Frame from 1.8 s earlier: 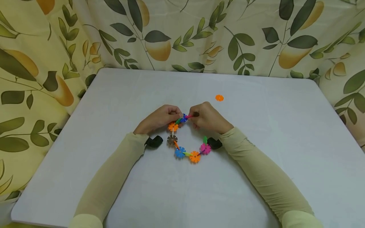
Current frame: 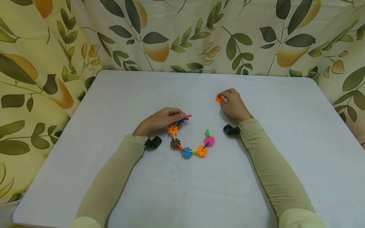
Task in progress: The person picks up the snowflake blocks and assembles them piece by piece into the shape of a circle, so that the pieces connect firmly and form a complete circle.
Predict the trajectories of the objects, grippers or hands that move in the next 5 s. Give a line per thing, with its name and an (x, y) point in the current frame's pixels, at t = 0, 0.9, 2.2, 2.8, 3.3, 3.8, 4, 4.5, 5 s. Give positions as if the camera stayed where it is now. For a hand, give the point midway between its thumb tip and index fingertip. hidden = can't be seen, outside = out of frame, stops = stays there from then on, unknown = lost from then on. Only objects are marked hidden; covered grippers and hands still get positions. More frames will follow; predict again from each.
orange snowflake block: (219, 99) (220, 103) (207, 107) (201, 110) (196, 113) (194, 114) (193, 115) (191, 116) (191, 118)
right hand: (226, 100) (226, 103) (213, 106) (207, 109) (202, 112) (200, 113) (199, 114) stops

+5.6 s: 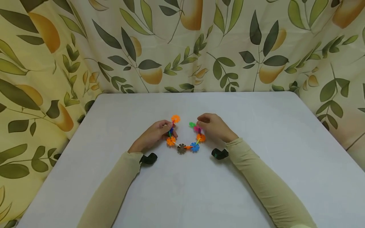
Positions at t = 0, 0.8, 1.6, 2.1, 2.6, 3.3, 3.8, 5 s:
multicolored chain of snowflake blocks: (194, 147) (194, 151) (196, 153) (195, 155) (195, 156) (195, 151) (201, 148) (200, 148)
orange snowflake block: (176, 119) (176, 124) (177, 128) (177, 129) (177, 131) (181, 127) (186, 127) (186, 125)
left hand: (181, 127) (181, 126) (183, 130) (183, 131) (183, 132) (182, 127) (181, 126) (193, 153)
right hand: (203, 121) (196, 129) (193, 129) (191, 131) (190, 133) (195, 128) (200, 126) (206, 147)

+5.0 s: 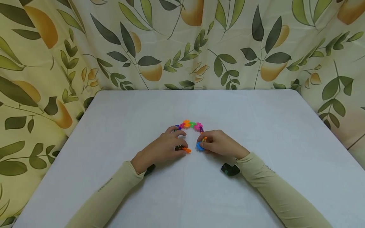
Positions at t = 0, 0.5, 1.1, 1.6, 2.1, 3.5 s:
multicolored chain of snowflake blocks: (200, 146) (196, 148) (193, 149) (192, 149) (193, 150) (195, 138)
orange snowflake block: (186, 124) (188, 125) (188, 126) (190, 125) (190, 125) (197, 116)
left hand: (193, 152) (193, 150) (194, 151) (194, 149) (178, 125) (185, 116)
right hand: (206, 145) (202, 146) (199, 148) (199, 148) (209, 131) (214, 126)

